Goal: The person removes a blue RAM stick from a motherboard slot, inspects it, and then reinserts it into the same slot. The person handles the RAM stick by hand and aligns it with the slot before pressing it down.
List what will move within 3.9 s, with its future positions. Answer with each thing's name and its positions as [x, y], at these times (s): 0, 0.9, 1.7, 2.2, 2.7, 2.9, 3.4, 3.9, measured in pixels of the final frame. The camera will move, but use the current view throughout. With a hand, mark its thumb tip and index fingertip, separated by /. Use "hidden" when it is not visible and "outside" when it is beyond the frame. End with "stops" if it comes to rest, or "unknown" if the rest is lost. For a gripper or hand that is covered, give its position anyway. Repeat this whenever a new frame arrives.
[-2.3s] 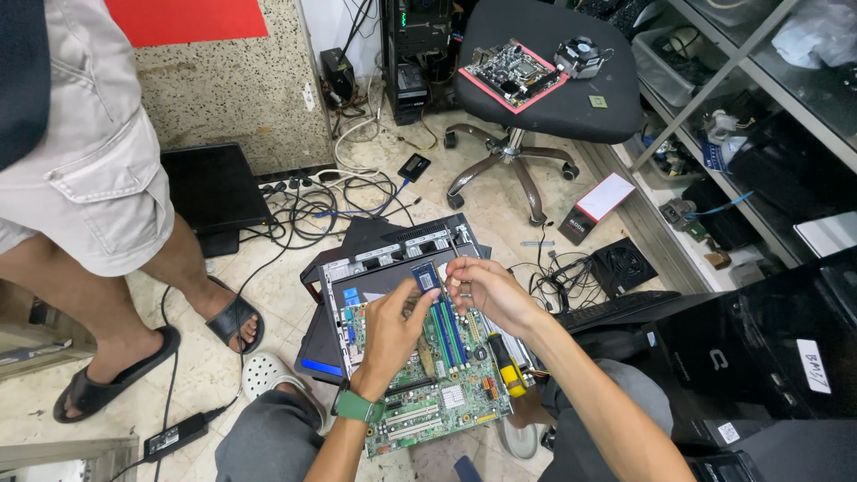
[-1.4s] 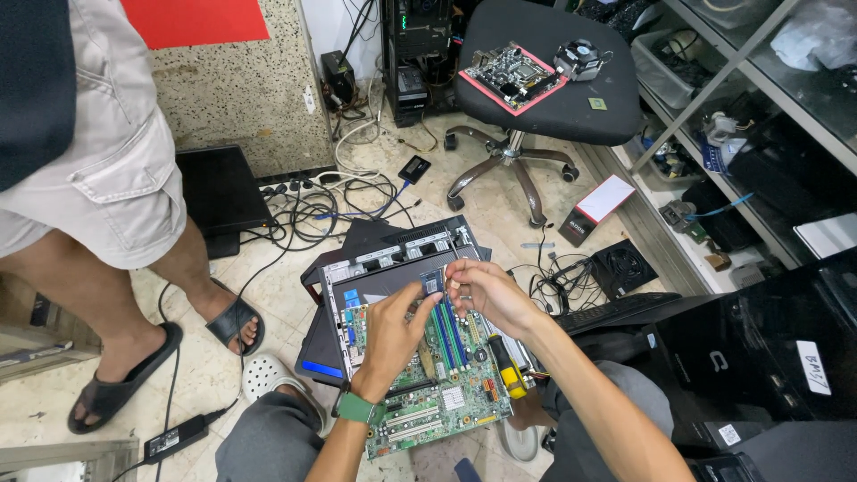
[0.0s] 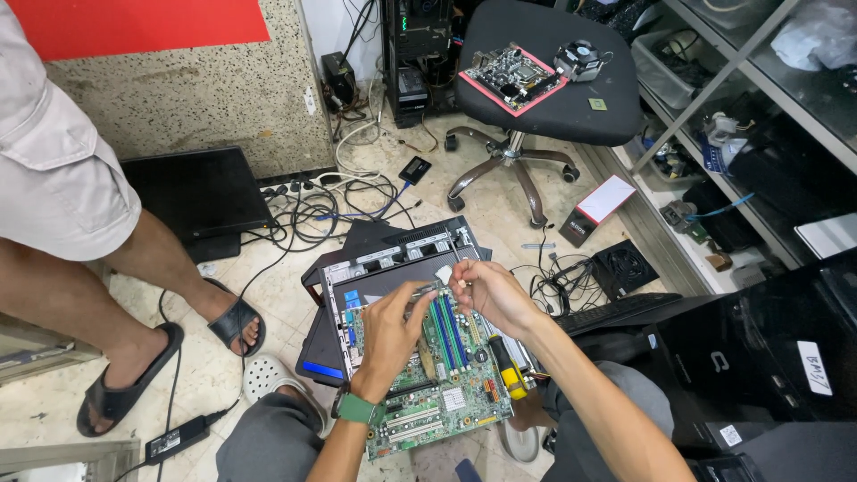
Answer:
blue RAM stick: [426, 291] [436, 296] [437, 298] [439, 298] [444, 304] [442, 300] stops
left hand: [433, 296]/[432, 293] [421, 301]/[438, 292] [422, 302]/[438, 295] [426, 300]/[445, 294] [433, 300]/[449, 298] [428, 297]/[447, 291] [436, 291]/[439, 291] [435, 291]/[440, 291]
right hand: [461, 276]/[455, 274] [467, 281]/[470, 280] [462, 279]/[447, 281] [449, 274]/[452, 293] [445, 281]/[450, 299] stops

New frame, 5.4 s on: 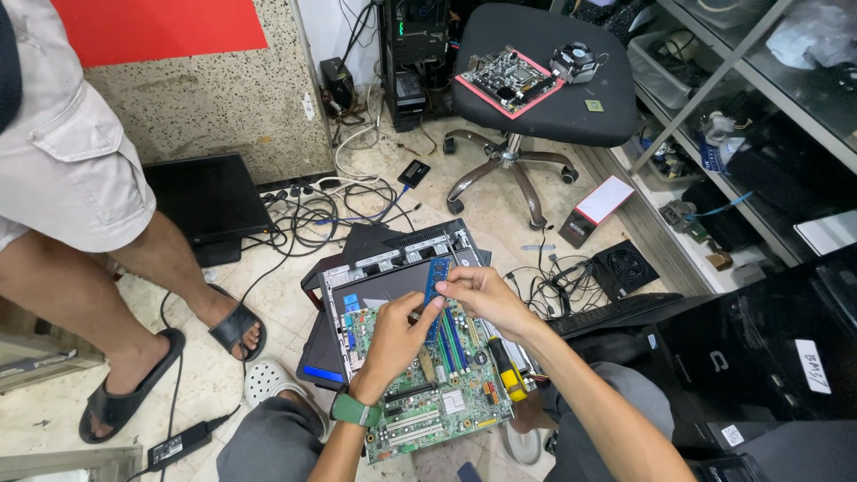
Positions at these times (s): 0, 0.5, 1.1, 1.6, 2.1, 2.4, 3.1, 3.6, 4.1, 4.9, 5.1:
blue RAM stick: [434, 292] [434, 292] [436, 295] [433, 294] [408, 290] [407, 288] [419, 293] [423, 296] [433, 301] [423, 297] [422, 297]
left hand: [434, 299]/[429, 324] [434, 300]/[431, 323] [430, 294]/[430, 319] [438, 302]/[436, 308] [411, 292]/[412, 294] [409, 291]/[410, 291] [418, 293]/[423, 293] [421, 299]/[427, 297] [431, 305]/[437, 303] [422, 298]/[426, 292] [421, 297]/[424, 291]
right hand: [438, 286]/[444, 294] [439, 286]/[444, 294] [439, 285]/[443, 292] [440, 285]/[442, 283] [454, 291]/[445, 255] [443, 288]/[450, 259] [434, 294]/[433, 274] [435, 291]/[437, 271] [451, 268]/[455, 251] [439, 290]/[441, 272] [438, 293]/[439, 274]

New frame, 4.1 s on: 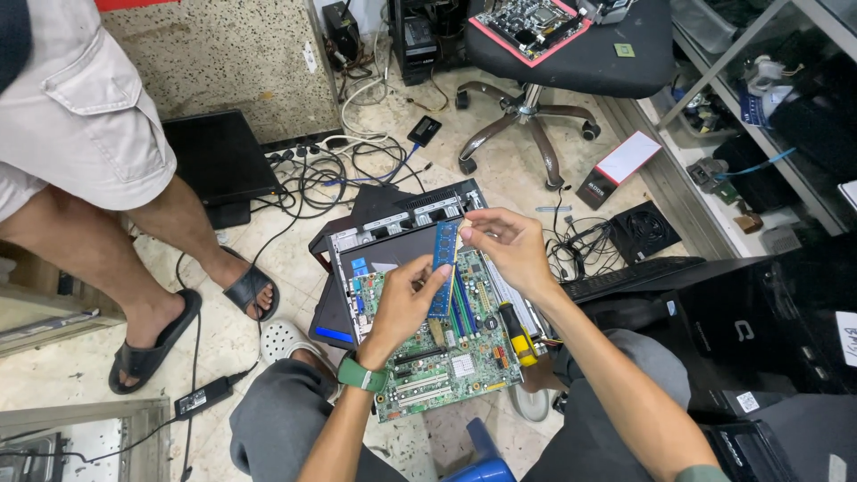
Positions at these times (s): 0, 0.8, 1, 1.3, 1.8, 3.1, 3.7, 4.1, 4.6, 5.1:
blue RAM stick: [443, 266] [433, 262] [431, 262] [423, 256] [427, 258] [408, 248] stops
left hand: [441, 271]/[447, 268] [431, 263]/[436, 256] [430, 262]/[434, 255] [421, 256]/[426, 249] [428, 261]/[430, 252] [407, 249]/[411, 242] [409, 250]/[413, 243] stops
right hand: [461, 232]/[467, 214] [449, 255]/[451, 236] [448, 258]/[449, 239] [443, 274]/[440, 255] [442, 263]/[440, 245] stops

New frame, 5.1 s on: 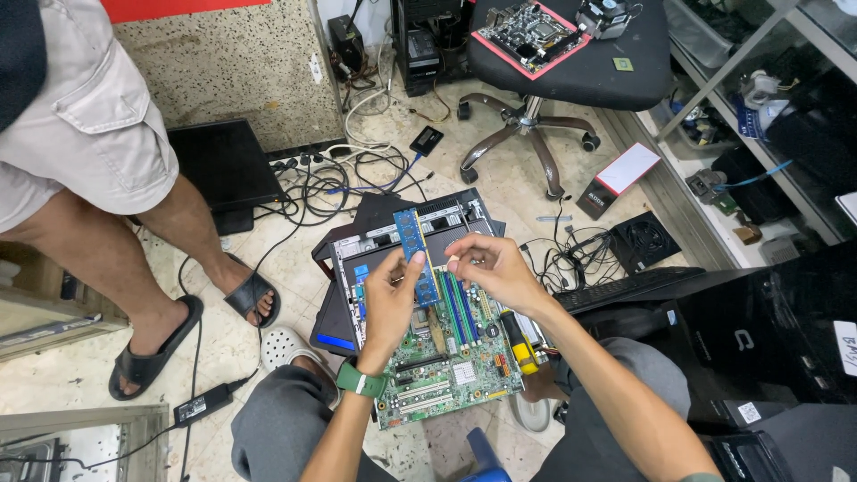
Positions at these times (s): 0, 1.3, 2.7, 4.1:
blue RAM stick: [416, 257] [435, 270] [445, 272] [445, 274]
left hand: [415, 259]/[420, 255] [436, 279]/[443, 265] [437, 265]/[440, 263] [437, 266]/[442, 265]
right hand: [449, 266]/[446, 252] [454, 256]/[449, 285] [458, 261]/[455, 272] [459, 262]/[452, 273]

